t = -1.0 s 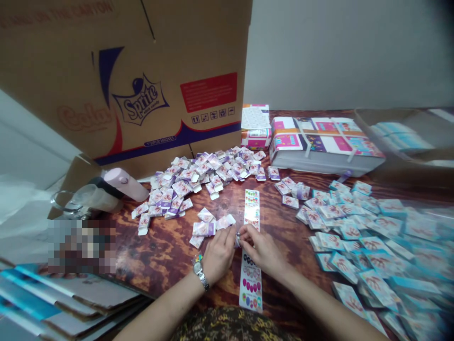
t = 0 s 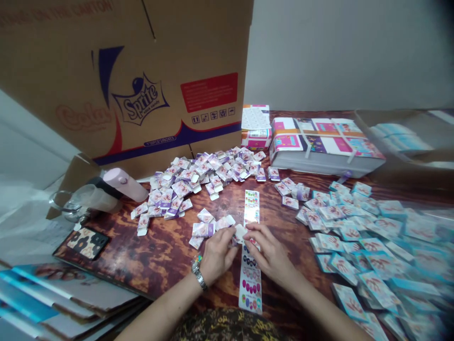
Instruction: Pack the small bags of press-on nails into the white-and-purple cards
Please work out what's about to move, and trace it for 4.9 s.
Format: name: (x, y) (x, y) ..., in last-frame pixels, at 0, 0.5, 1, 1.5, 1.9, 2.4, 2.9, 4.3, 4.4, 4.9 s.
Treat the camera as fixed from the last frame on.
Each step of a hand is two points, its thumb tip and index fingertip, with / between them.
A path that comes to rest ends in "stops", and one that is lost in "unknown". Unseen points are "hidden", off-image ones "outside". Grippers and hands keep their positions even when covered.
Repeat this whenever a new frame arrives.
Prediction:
colorful nail sticker strip: (251, 263) (251, 263) (251, 263) (251, 263) (251, 263) (251, 263) (251, 245) (226, 251) (220, 253) (221, 244)
left hand: (234, 247)/(239, 231) (233, 249)/(240, 233) (233, 249)/(236, 226) (236, 248)/(234, 223) (246, 250)/(241, 223) (249, 272)/(253, 255) (250, 268)/(250, 244) (230, 248)/(229, 240) (217, 246)/(219, 239) (213, 275)/(220, 260)
right hand: (250, 242)/(244, 238) (245, 239)/(240, 235) (245, 241)/(238, 237) (245, 243)/(238, 232) (258, 230)/(256, 223) (251, 244)/(248, 224) (255, 237)/(252, 239) (236, 258)/(230, 256) (233, 255)/(229, 257) (232, 244)/(226, 244)

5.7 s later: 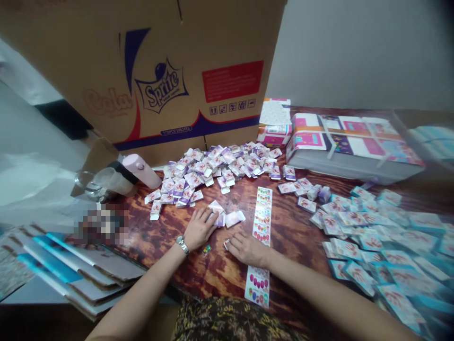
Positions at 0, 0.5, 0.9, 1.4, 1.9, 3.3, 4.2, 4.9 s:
white-and-purple card box: (216, 219) (226, 221) (229, 243) (233, 247) (234, 243) (244, 237) (248, 237) (240, 239)
colorful nail sticker strip: (227, 244) (237, 223) (243, 244) (245, 246) (247, 242) hidden hidden hidden
small bag of press-on nails: (235, 234) (237, 227) (243, 250) (245, 254) (245, 247) hidden hidden hidden
left hand: (216, 225)/(221, 213) (225, 226)/(229, 230) (231, 230)/(232, 244) (236, 233)/(236, 250) (234, 225)/(239, 241) (241, 249)/(249, 233) (246, 248)/(249, 234) (237, 246)/(241, 226)
right hand: (231, 246)/(228, 247) (242, 228)/(236, 224) (246, 244)/(244, 249) (251, 248)/(246, 245) (246, 245)/(242, 236) (247, 237)/(243, 229) (254, 241)/(248, 235) (246, 236)/(244, 234)

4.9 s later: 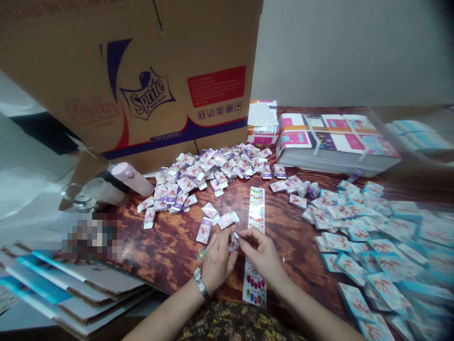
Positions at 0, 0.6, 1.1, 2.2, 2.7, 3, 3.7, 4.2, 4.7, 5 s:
white-and-purple card box: (233, 242) (237, 240) (297, 202) stops
colorful nail sticker strip: (256, 227) (256, 227) (256, 227) (258, 241) (252, 245) (253, 244) (216, 283) (220, 279) (223, 287) (226, 265)
left hand: (231, 249)/(234, 228) (235, 246)/(237, 223) (254, 273)/(255, 252) unknown
right hand: (238, 238)/(237, 236) (240, 245)/(237, 230) (278, 229)/(272, 216) (268, 226)/(270, 226) (259, 245)/(256, 244) (255, 240)/(249, 232) (244, 259)/(234, 256) (235, 276)/(228, 272) (239, 265)/(232, 253) (241, 267)/(234, 242)

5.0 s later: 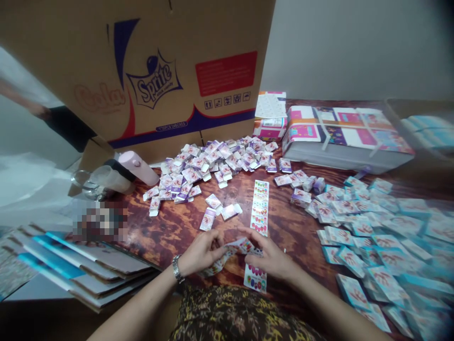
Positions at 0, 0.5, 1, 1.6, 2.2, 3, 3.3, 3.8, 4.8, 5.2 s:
white-and-purple card box: (208, 220) (208, 220) (208, 220) (208, 220) (208, 220) (208, 220) (208, 220) (209, 215) (224, 231) (223, 236)
colorful nail sticker strip: (230, 251) (235, 240) (240, 238) (243, 236) (230, 234) (220, 240) (221, 240) (222, 238) (232, 240) (238, 240)
small bag of press-on nails: (206, 241) (206, 241) (206, 241) (206, 241) hidden hidden hidden hidden hidden (239, 243)
left hand: (227, 249)/(223, 250) (239, 233)/(242, 231) (236, 223)/(238, 218) (242, 239)/(241, 220) (231, 237)/(229, 220) (221, 261)/(226, 247) (221, 261)/(226, 247) (215, 227)/(213, 214) (226, 225)/(226, 221) unknown
right hand: (244, 254)/(238, 230) (252, 240)/(243, 234) (250, 257)/(240, 255) (248, 231)/(242, 224) (239, 240)/(232, 240) (227, 243)/(224, 242) (227, 247)/(223, 243) (226, 245)/(223, 244) (239, 226)/(232, 223) (243, 237)/(236, 233)

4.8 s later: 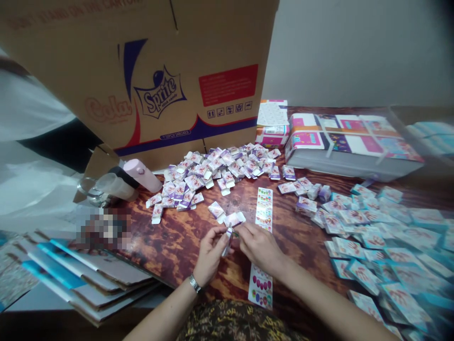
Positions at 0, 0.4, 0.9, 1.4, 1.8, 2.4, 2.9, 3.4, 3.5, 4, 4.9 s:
white-and-purple card box: (227, 242) (227, 247) (226, 253) (231, 256) (236, 250) (243, 250) (244, 247) (243, 245) (243, 245) (246, 244) (243, 240)
colorful nail sticker strip: (235, 251) (242, 252) (242, 252) (245, 257) hidden hidden hidden hidden hidden hidden hidden
small bag of press-on nails: hidden (243, 255) (244, 257) (246, 261) (249, 255) (249, 252) (250, 249) (247, 245) (247, 245) hidden hidden
right hand: (243, 236)/(235, 232) (247, 248)/(239, 244) (244, 252)/(233, 240) (250, 258)/(234, 249) (250, 251)/(243, 252) (249, 246)/(243, 242) (248, 246)/(244, 238) (248, 241)/(245, 235) (248, 242)/(245, 237) (250, 243)/(241, 231) (245, 239)/(243, 234)

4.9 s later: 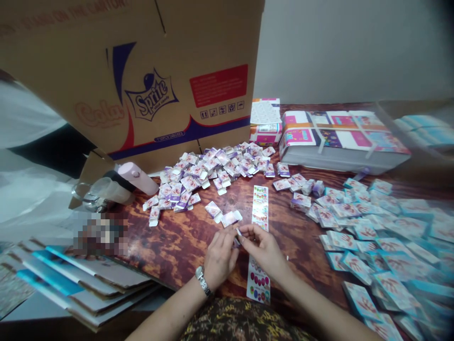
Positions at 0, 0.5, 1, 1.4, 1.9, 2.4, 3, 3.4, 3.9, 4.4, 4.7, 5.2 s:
white-and-purple card box: (238, 238) (236, 239) (245, 235) (303, 199) stops
colorful nail sticker strip: (260, 224) (260, 224) (260, 224) (260, 224) (260, 224) (260, 240) (254, 244) (247, 244) (242, 250) (239, 255) (236, 257) (228, 235)
bunch of white-and-purple card boxes: (173, 197) (173, 197) (173, 197) (173, 197) (173, 197) (173, 197) (173, 197) (173, 197) (173, 197) (170, 198) (181, 198) (216, 200)
left hand: (233, 247)/(240, 231) (233, 245)/(234, 224) (243, 243)/(245, 220) (255, 259)/(259, 243) (257, 268)/(259, 251) (255, 241)/(253, 223) (250, 233)/(253, 232) (249, 243)/(246, 236) (249, 257)/(249, 247) (155, 203)/(144, 200) (169, 198)/(164, 197) (201, 194)/(196, 191)
right hand: (240, 236)/(238, 232) (242, 238)/(235, 233) (248, 238)/(244, 222) (293, 200)/(292, 193) (261, 239)/(256, 219) (267, 223)/(259, 221) (257, 241)/(249, 235) (254, 243)/(246, 236) (253, 254)/(248, 252) (254, 256)/(246, 256) (250, 257)/(242, 258) (234, 231)/(233, 235)

